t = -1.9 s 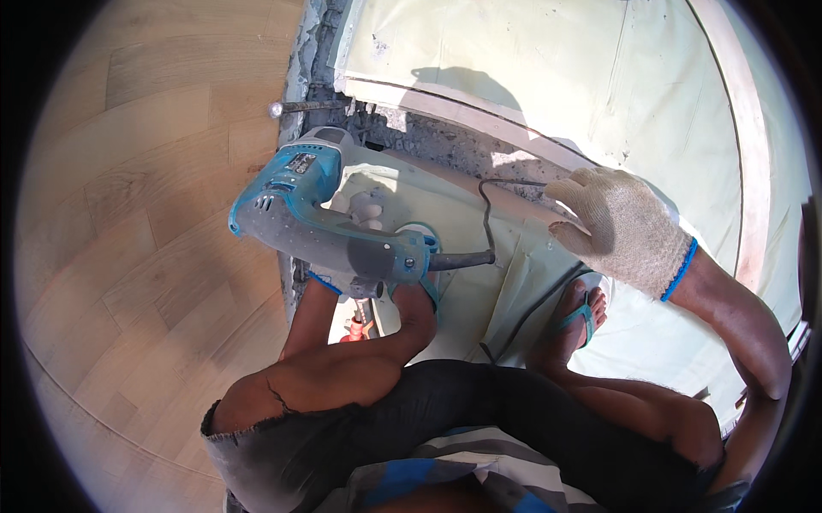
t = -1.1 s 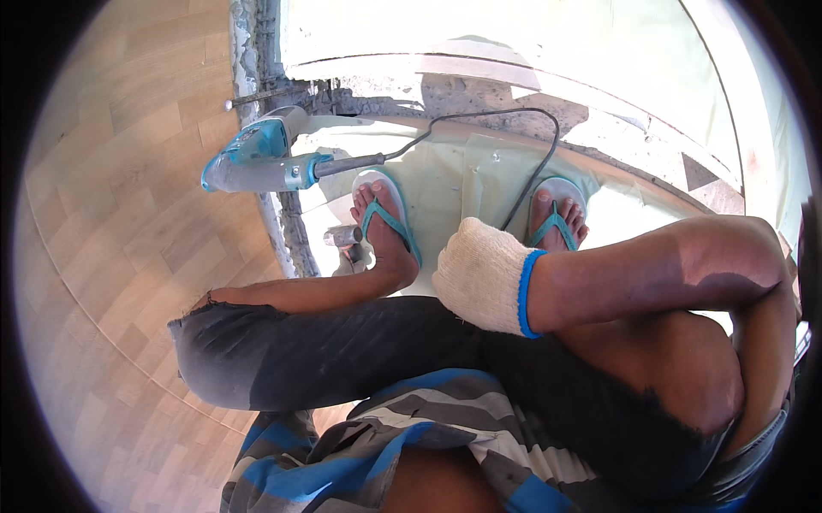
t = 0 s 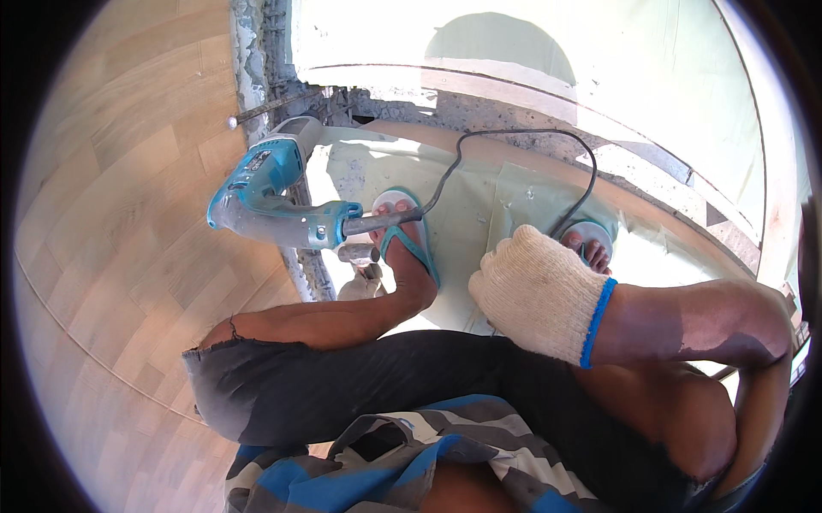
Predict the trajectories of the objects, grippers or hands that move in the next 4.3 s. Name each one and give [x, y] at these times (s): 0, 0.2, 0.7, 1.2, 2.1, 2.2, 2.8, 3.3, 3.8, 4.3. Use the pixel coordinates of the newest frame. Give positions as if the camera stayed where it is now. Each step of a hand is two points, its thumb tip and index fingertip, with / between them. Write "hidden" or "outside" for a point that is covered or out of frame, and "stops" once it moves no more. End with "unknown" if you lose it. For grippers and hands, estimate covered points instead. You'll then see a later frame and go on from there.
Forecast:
left hand: [401, 211]/[383, 204] [412, 214]/[394, 208] [425, 230]/[414, 218] [435, 228]/[423, 223] [411, 219]/[401, 206] [411, 219]/[401, 206] [405, 206]/[398, 199] [399, 208]/[400, 199] [415, 233]/[399, 207] [407, 214]/[405, 202]
right hand: [514, 310]/[514, 292] [494, 159]/[486, 126] [545, 20]/outside [552, 16]/outside [559, 11]/outside [568, 22]/outside [539, 52]/[535, 26] [523, 76]/[518, 51] stops

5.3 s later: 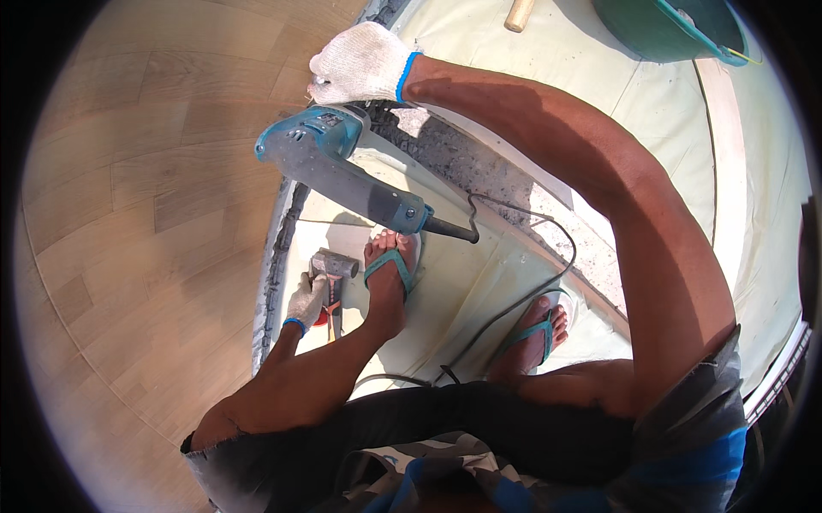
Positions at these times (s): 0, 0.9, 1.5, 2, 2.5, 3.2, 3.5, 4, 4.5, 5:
metal rod chisel with flattened head: [331, 86] [345, 79] [354, 75] [363, 79] [365, 81] [369, 84] [369, 76] stops
left hand: [403, 262]/[403, 238] [405, 267]/[404, 236] [412, 256]/[401, 231] [410, 243]/[398, 232] [409, 240]/[400, 231] [410, 239]/[398, 232] [411, 239]/[397, 228] [410, 244]/[392, 230] [407, 240]/[405, 244] [414, 243]/[393, 229]
right hand: [313, 90]/[337, 75] [320, 88]/[343, 71] [323, 77]/[347, 63] [321, 77]/[344, 62] [319, 71]/[344, 63] [321, 76]/[338, 63] [332, 66]/[348, 53] [325, 71]/[343, 59] [319, 85]/[332, 69] [334, 48]/[351, 36]

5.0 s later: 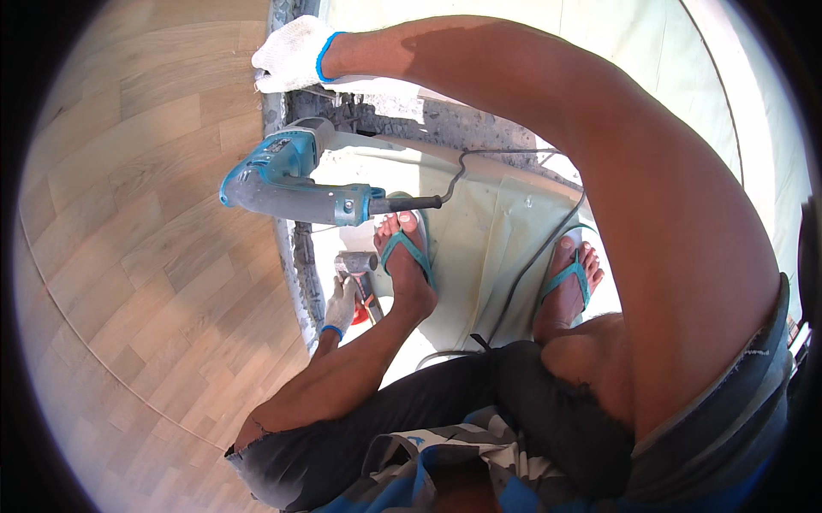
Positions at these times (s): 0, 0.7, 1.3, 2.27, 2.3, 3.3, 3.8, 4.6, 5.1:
metal rod chisel with flattened head: [308, 87] [287, 94] [304, 68] [343, 102] [342, 102] [380, 114] [388, 119] [404, 120] [405, 119]
red plastic spool-shaped tool: [358, 312] [349, 317] [341, 320] [324, 289] stops
left hand: [412, 221]/[395, 213] [414, 217]/[404, 211] [409, 219]/[404, 211] [355, 100]/[366, 83] [354, 99]/[365, 82] [374, 113]/[381, 105] [384, 117]/[387, 111] [398, 113]/[406, 107] [396, 113]/[402, 106]
right hand: [260, 84]/[273, 64] [272, 98]/[277, 80] [292, 55]/[303, 38] [360, 102]/[345, 88] [363, 103]/[346, 87] [417, 129]/[400, 112] [425, 135]/[414, 119] [434, 135]/[444, 123] [440, 132]/[442, 120]

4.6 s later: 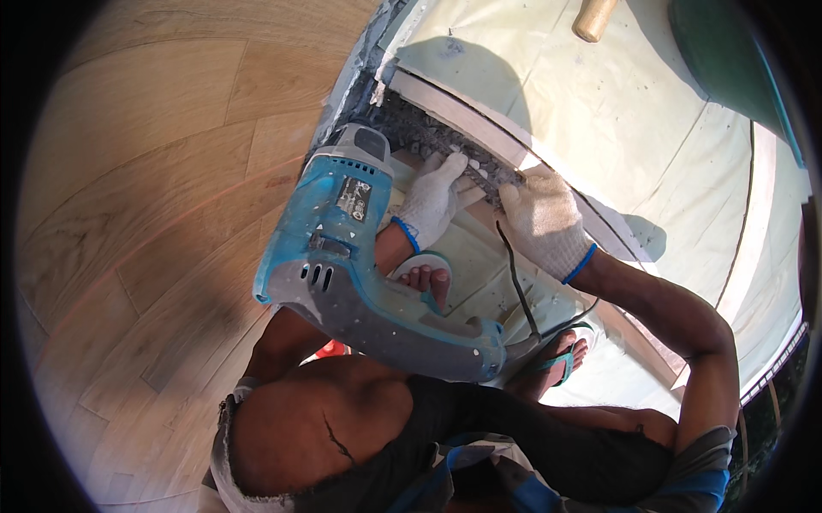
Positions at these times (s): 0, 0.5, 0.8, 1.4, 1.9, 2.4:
metal rod chisel with flattened head: [469, 171] [470, 169] [470, 163] [471, 160] [457, 148] [474, 143]
left hand: [461, 155]/[470, 150] [458, 154]/[465, 147] [453, 148]/[467, 144] [456, 145]/[471, 143] [456, 141]/[472, 136] [455, 132]/[472, 128]
right hand: [502, 208]/[518, 201] [507, 205]/[516, 195] [500, 202]/[514, 191] [506, 201]/[507, 171] [559, 41]/[571, 27] [654, 291]/[658, 285]

